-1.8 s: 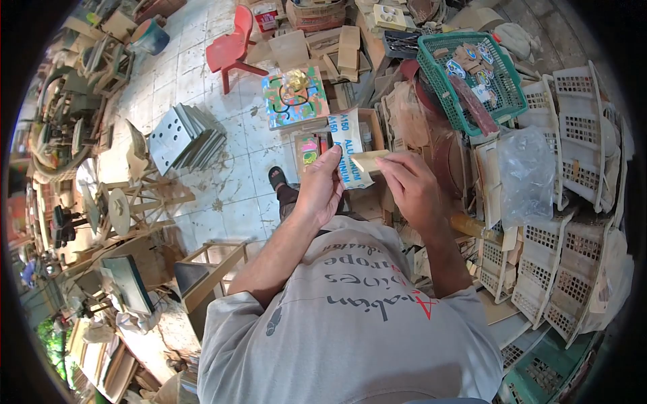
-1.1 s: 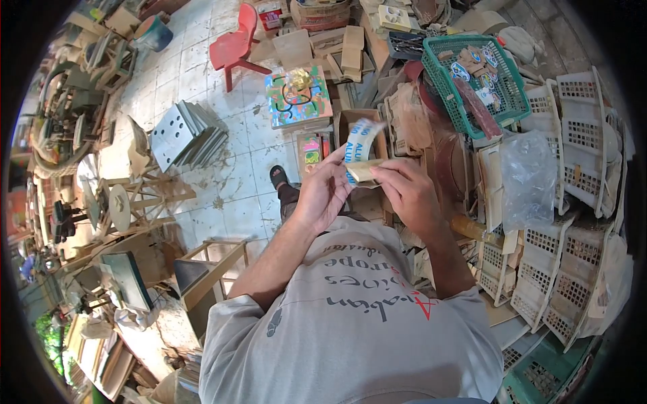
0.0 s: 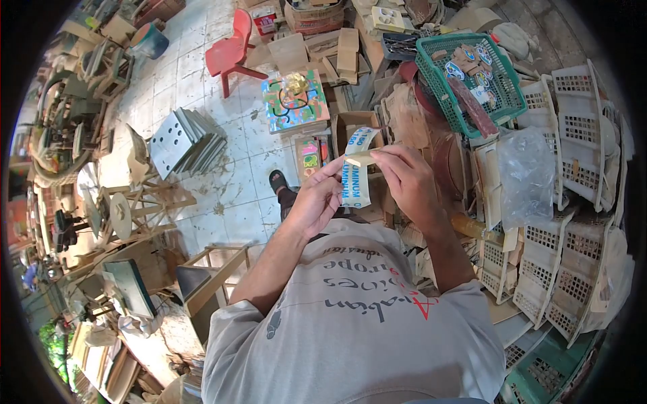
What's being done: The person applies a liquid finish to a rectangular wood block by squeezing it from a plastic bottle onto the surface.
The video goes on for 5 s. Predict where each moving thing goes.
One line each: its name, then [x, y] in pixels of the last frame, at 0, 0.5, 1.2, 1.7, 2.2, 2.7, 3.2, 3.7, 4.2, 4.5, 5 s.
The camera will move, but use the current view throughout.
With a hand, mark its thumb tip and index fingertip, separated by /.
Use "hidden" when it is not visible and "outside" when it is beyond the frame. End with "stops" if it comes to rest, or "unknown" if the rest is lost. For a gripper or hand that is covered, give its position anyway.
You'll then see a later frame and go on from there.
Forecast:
sandpaper strip with blue lettering: [355, 170] [353, 164] [352, 168] [351, 168] [346, 165] [342, 165] [335, 162] [333, 162] [333, 157] [329, 152] [325, 151]
small pale wood block: [361, 159] [356, 157] [360, 142] [356, 142] [348, 158] [346, 175] [345, 181] [349, 185] [351, 184] [357, 183] [367, 188]
left hand: [341, 190]/[353, 157] [344, 179]/[355, 152] [341, 184]/[353, 154] [343, 184]/[352, 154] [336, 178]/[345, 147] [324, 157]/[337, 158] [314, 148]/[331, 147] [313, 145]/[325, 147] [321, 151]/[340, 153] [312, 146]/[339, 146] [304, 143]/[331, 145]
right hand: [385, 166]/[379, 154] [381, 163]/[375, 152] [384, 151]/[379, 139] [380, 153]/[376, 141] [373, 168]/[368, 156] [370, 182]/[362, 173] [369, 186]/[361, 177] [373, 188]/[363, 179] [375, 186]/[365, 176] [377, 183]/[371, 175] [388, 185]/[380, 180]

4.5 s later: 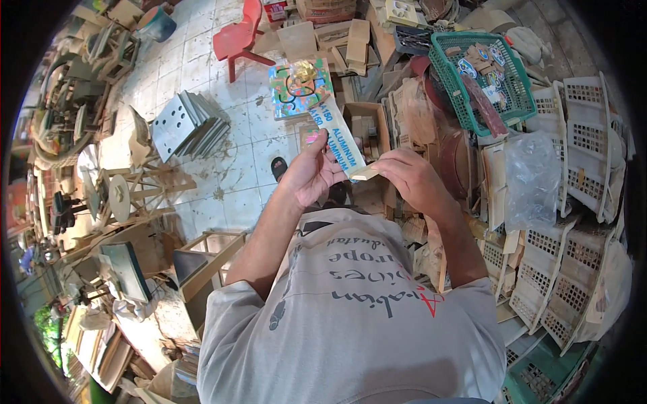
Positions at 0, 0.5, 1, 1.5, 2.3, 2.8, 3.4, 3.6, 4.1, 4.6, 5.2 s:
sandpaper strip with blue lettering: [338, 139] [333, 138] [337, 139] [315, 134] [330, 146] [326, 137] [321, 135] [311, 130] [323, 135] [341, 136] [362, 152]
small pale wood block: [365, 173] [375, 178] [381, 140] [357, 156] [350, 176] [348, 163] [368, 175] [395, 146] [355, 144] [377, 120] [384, 121]
left hand: [321, 132]/[348, 134] [312, 129]/[339, 133] [311, 130]/[331, 130] [298, 136]/[327, 138] [313, 138]/[329, 138] [308, 128]/[325, 138] [300, 127]/[321, 129] [288, 125]/[309, 126] [306, 136]/[318, 122] [312, 150]/[321, 135] [345, 178]/[353, 158]
right hand: [385, 173]/[380, 165] [396, 177]/[389, 170] [406, 151]/[403, 139] [378, 169]/[372, 159] [375, 168]/[369, 162] [374, 164]/[367, 157] [391, 174]/[381, 167] [410, 159]/[407, 150] [368, 153]/[361, 146] [393, 128]/[388, 121] [402, 131]/[400, 121]

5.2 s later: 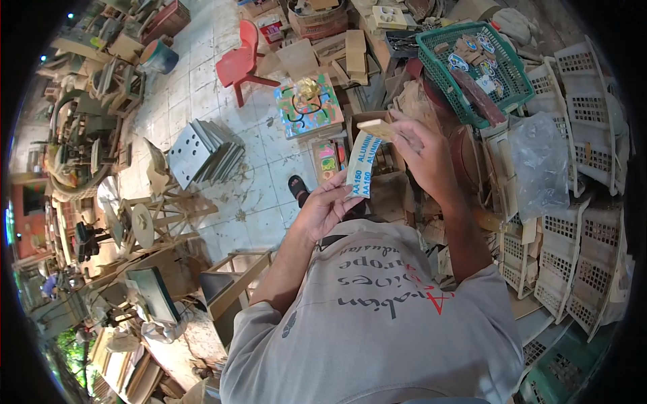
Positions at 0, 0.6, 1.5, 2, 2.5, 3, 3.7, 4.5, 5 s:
sandpaper strip with blue lettering: [363, 162] [359, 155] [357, 167] [351, 177] [358, 171] [324, 144] [388, 123] [455, 42] [478, 91]
small pale wood block: [378, 129] [364, 179] [363, 183] [372, 181] [421, 171] [464, 162] [502, 153] [503, 160] [504, 165]
long reddish-brown wood block: [477, 97] [477, 97] [477, 97] [477, 97] [477, 97] [477, 97] [477, 97] [510, 121] [449, 144]
left hand: [350, 188]/[357, 168] [340, 175]/[353, 164] [336, 173]/[348, 170] [342, 177]/[354, 172] [343, 175]/[354, 172] [312, 157]/[318, 153] [376, 126]/[387, 127] [441, 35]/[445, 49] [443, 119]/[456, 119]
right hand: [396, 137]/[394, 127] [382, 187]/[380, 180] [377, 186]/[375, 179] [381, 186]/[378, 177] [384, 186]/[381, 181] [489, 169]/[490, 159] [513, 157]/[522, 145] [532, 159]/[544, 150] [476, 203]/[491, 187]

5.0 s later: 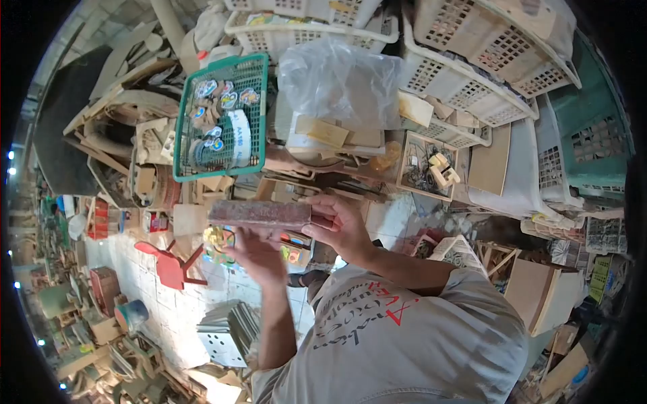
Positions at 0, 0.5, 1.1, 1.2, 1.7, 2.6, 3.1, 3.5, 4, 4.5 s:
long reddish-brown wood block: [260, 214] [267, 234] [273, 240] [276, 239] [283, 225] [275, 218] [268, 224] [263, 228] [261, 230] [256, 227]
plastic bottle of amber liquid: [386, 157] [386, 157] [403, 175] [405, 182] [283, 243] [232, 285] [264, 320] [260, 277] [266, 251] [254, 308]
left hand: [218, 244]/[234, 208] [237, 239]/[262, 219] [240, 245]/[265, 224] [243, 244]/[268, 224] [247, 235]/[268, 217] [235, 237]/[256, 220] [231, 245]/[250, 229] [222, 254]/[241, 236] [221, 257]/[234, 234] [217, 258]/[233, 234]
right hand: [310, 232]/[308, 197] [404, 168]/[382, 172] [409, 163]/[392, 159] [426, 162]/[406, 153] [305, 229]/[283, 164] [280, 334]/[205, 205] [309, 399]/[161, 272] [289, 314]/[184, 225] [275, 241]/[204, 194] [280, 360]/[201, 259]

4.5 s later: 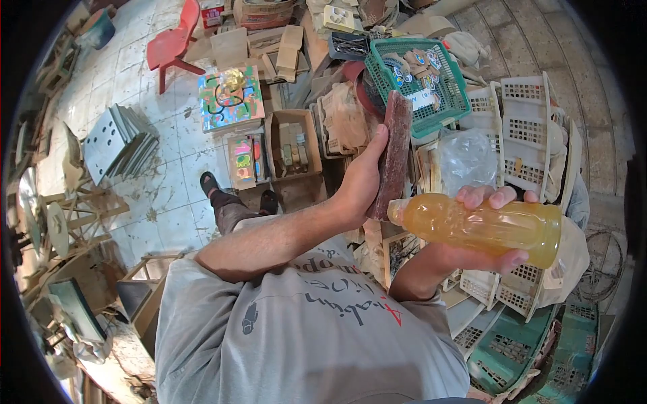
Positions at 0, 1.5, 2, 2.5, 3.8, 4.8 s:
long reddish-brown wood block: [392, 156] [393, 184] [395, 183] [395, 181] [393, 153] [396, 148]
plastic bottle of amber liquid: [478, 225] [499, 166] [511, 158] [506, 173] [494, 198] [491, 227]
left hand: [381, 129]/[410, 144] [389, 156]/[409, 174] [390, 156]/[411, 174] [388, 155]/[410, 171] [382, 128]/[415, 142] [384, 122]/[415, 137]
right hand: [528, 272]/[530, 193] [533, 176]/[539, 135] [534, 162]/[543, 139] [531, 189]/[537, 144] [519, 246]/[521, 159] [511, 272]/[529, 184]

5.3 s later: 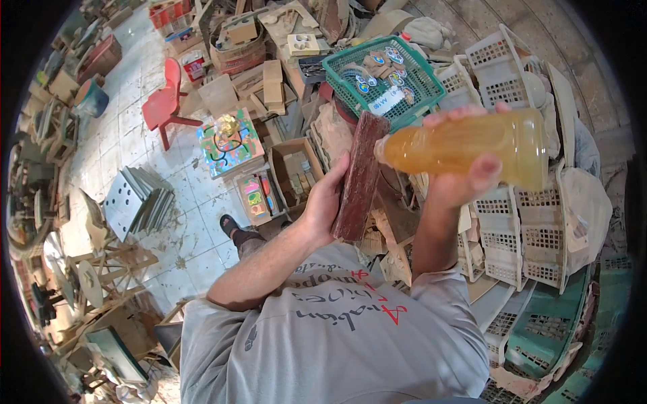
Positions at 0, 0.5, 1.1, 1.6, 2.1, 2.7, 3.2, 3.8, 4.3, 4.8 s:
long reddish-brown wood block: [360, 177] [362, 183] [364, 171] [358, 163] [362, 161] [353, 160] [341, 153] [336, 152] [337, 157] [325, 140]
plastic bottle of amber liquid: [465, 146] [473, 131] [470, 61] [455, 48] [482, 66] [486, 118] [436, 169] [427, 209] [463, 91] [427, 194]
left hand: [339, 153]/[369, 158] [343, 158]/[374, 164] [341, 144]/[378, 151] [336, 136]/[372, 144] [338, 133]/[376, 144] [333, 134]/[368, 139] [322, 130]/[364, 127] [317, 131]/[355, 125] [314, 134]/[352, 135] [304, 121]/[345, 117]
right hand: [487, 165]/[499, 100] [495, 137]/[492, 87] [508, 41]/[476, 20] [470, 26]/[451, 5] [511, 55]/[486, 17] [526, 135]/[485, 46] [434, 199]/[434, 77] [405, 258]/[425, 119] [509, 88]/[472, 34] [412, 235]/[418, 103]

